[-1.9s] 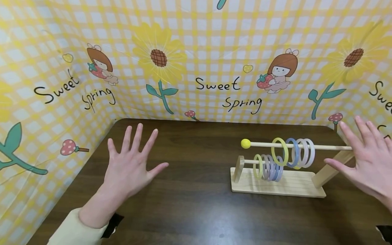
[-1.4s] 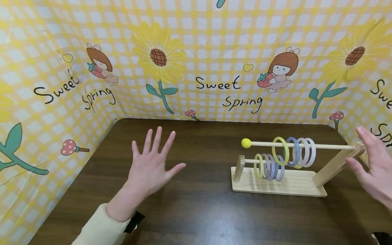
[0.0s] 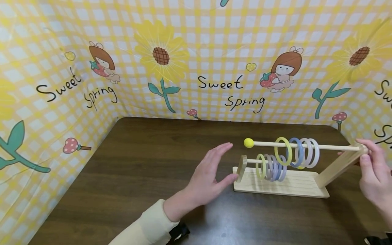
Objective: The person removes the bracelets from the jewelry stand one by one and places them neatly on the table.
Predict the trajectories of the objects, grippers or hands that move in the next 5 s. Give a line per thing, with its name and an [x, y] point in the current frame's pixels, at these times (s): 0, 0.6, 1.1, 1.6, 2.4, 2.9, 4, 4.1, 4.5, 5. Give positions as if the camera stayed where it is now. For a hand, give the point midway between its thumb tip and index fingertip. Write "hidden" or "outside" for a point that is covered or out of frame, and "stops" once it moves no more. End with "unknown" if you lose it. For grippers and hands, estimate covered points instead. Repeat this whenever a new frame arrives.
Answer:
yellow bangle bracelet: [283, 151] [283, 151] [283, 151] [283, 151] [282, 152] [274, 152] [255, 149] [253, 149] [245, 146] [230, 140]
left hand: [229, 159] [254, 166] [264, 164] [276, 164] [275, 161] [267, 160] [245, 158] [243, 157] [234, 155] [217, 144]

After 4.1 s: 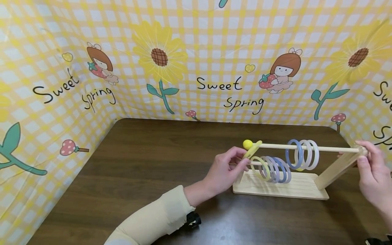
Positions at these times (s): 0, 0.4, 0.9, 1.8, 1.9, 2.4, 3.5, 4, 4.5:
yellow bangle bracelet: [252, 150] [244, 148] [229, 141] [176, 134] [171, 135] [158, 138] [147, 144] stops
left hand: [242, 159] [233, 157] [216, 146] [165, 130] [162, 129] [149, 130] [140, 138] [140, 139] [151, 125]

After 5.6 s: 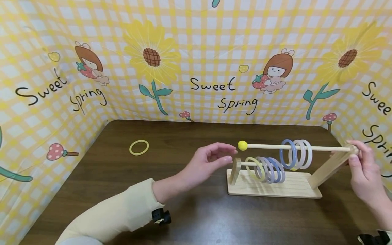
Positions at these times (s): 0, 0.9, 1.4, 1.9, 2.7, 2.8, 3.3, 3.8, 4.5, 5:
blue bangle bracelet: [288, 154] [288, 154] [288, 154] [280, 157] [259, 154] [257, 154] [251, 151] [244, 149] [212, 141] [191, 142]
left hand: [227, 154] [272, 169] [282, 168] [276, 171] [252, 168] [249, 167] [240, 164] [231, 159] [201, 147] [180, 140]

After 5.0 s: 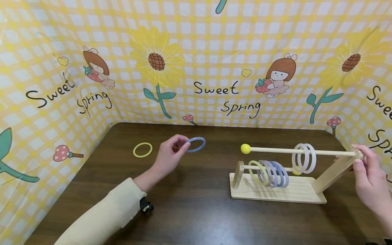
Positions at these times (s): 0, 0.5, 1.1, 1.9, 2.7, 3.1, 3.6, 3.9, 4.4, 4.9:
blue bangle bracelet: [194, 144] [179, 141] [169, 144] [166, 147] [162, 149] stops
left hand: [183, 143] [170, 137] [162, 137] [159, 140] [157, 142] [157, 143] [163, 140] [179, 143] [202, 157] [226, 168]

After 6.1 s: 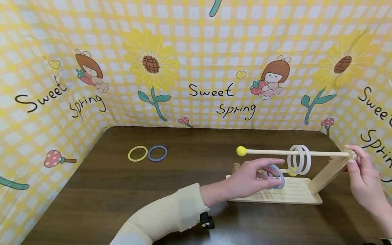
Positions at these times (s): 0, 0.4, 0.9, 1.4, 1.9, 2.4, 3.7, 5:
pale lavender bangle bracelet: [296, 159] [296, 159] [295, 161] [280, 161] [271, 160] [260, 159] [241, 153] [201, 156]
left hand: [274, 172] [286, 172] [285, 173] [275, 170] [263, 169] [252, 170] [227, 156] [190, 151]

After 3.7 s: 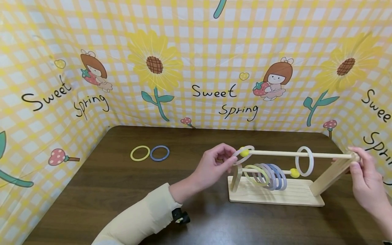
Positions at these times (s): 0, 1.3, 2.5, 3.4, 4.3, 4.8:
pale lavender bangle bracelet: [244, 154] [203, 156] [186, 152] [179, 151] stops
left hand: [230, 157] [193, 151] [180, 144] [174, 145] [174, 144] [183, 142]

